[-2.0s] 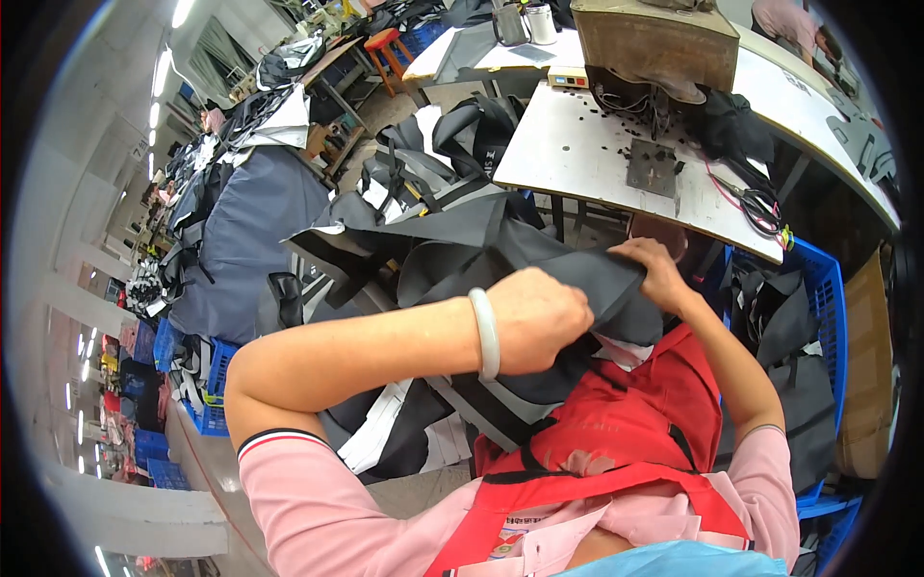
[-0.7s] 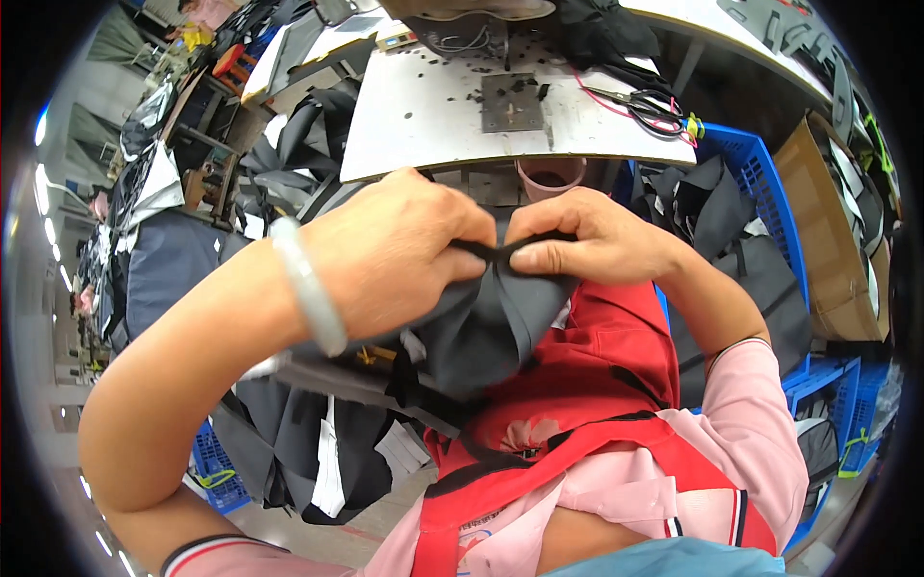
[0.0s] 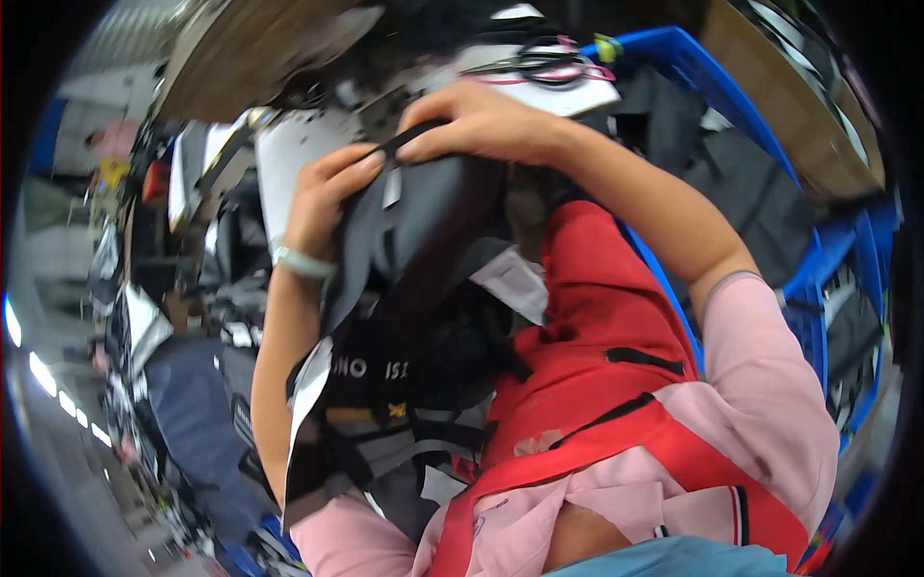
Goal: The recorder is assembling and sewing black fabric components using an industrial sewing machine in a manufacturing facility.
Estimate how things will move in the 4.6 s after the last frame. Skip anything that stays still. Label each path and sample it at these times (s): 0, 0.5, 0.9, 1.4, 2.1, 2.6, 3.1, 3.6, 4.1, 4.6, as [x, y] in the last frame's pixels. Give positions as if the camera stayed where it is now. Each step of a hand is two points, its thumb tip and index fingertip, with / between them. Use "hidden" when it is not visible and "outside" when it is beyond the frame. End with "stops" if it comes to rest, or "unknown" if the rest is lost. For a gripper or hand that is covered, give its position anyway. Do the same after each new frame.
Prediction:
black bag shell with white lettering: [411, 317] [381, 307] [391, 298] [397, 294] hidden hidden hidden hidden hidden hidden
black fabric panel with white strip: hidden hidden hidden hidden [597, 282] [647, 220] [629, 265] [554, 264] [509, 217] [496, 202]
left hand: [376, 164]/[386, 156] [344, 144]/[351, 138] [338, 136]/[347, 130] [337, 129]/[345, 122] [473, 164]/[469, 137] [517, 246]/[505, 247] [592, 320]/[589, 303] [482, 246]/[444, 208] [407, 174]/[413, 177] [376, 157]/[386, 155]
right hand: [409, 159]/[409, 156] [366, 138]/[367, 137] [361, 128]/[363, 130] [361, 118]/[359, 123] [763, 103]/[749, 96] [770, 179]/[775, 187] [544, 180]/[544, 163] [439, 182]/[452, 175] [382, 112]/[392, 110] [360, 99]/[375, 97]

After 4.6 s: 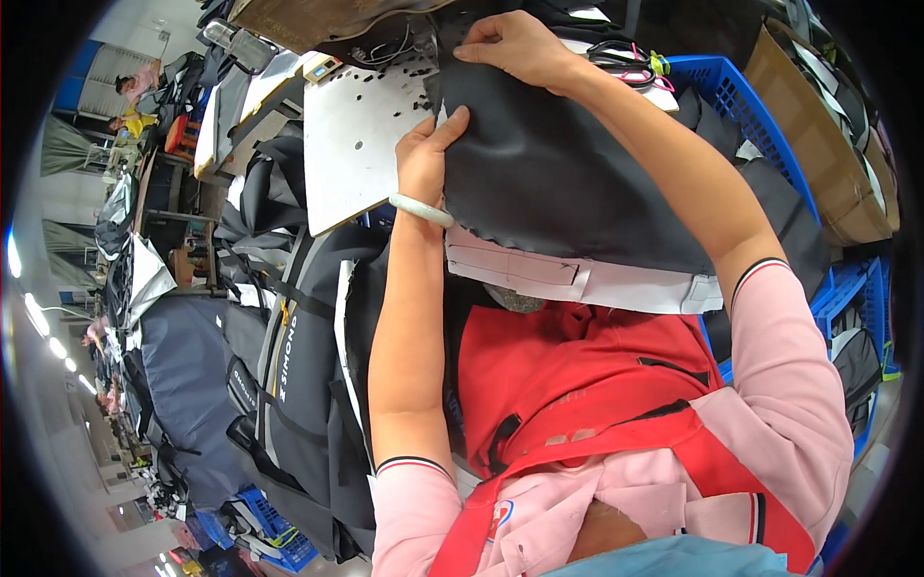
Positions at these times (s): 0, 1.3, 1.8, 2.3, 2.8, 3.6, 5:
black fabric panel with white strip: [570, 180] [652, 228] [774, 223] hidden hidden hidden hidden
black Simond bag shell with white-edged flap: [318, 375] [318, 375] [318, 375] [318, 375] [318, 375] [355, 403] [426, 368]
left hand: [465, 111]/[471, 113] [546, 249]/[533, 203] [600, 318]/[605, 308] [527, 359]/[528, 350] [435, 439]/[437, 429] [424, 476]/[394, 461] [353, 440]/[346, 432]
right hand: [457, 54]/[469, 58] [697, 210]/[678, 178] [777, 275]/[771, 249] [664, 224]/[656, 220] [602, 240]/[598, 235] [566, 296]/[558, 293] [554, 356]/[557, 361]

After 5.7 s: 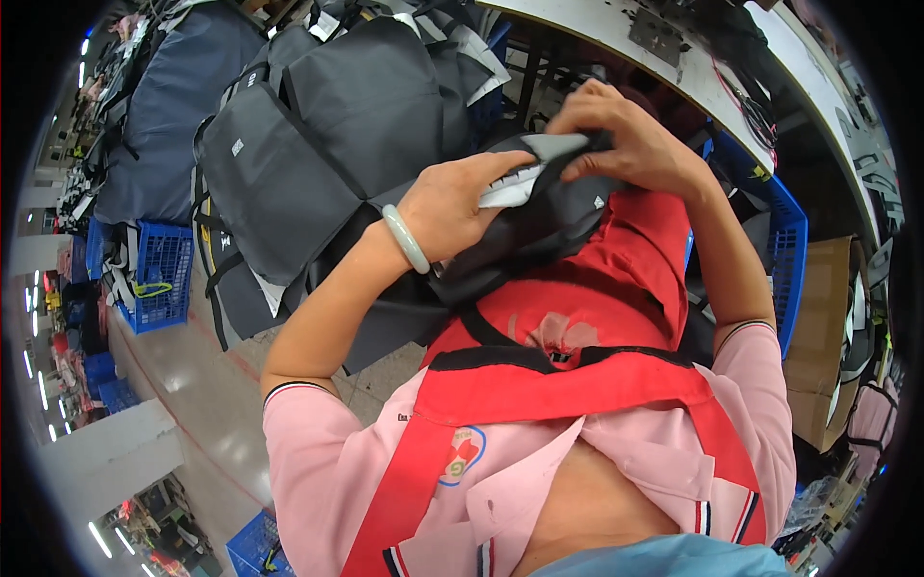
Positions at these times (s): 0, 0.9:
left hand: [500, 202]/[521, 166] [461, 236]/[480, 209]
right hand: [572, 177]/[555, 138] [493, 209]/[489, 197]

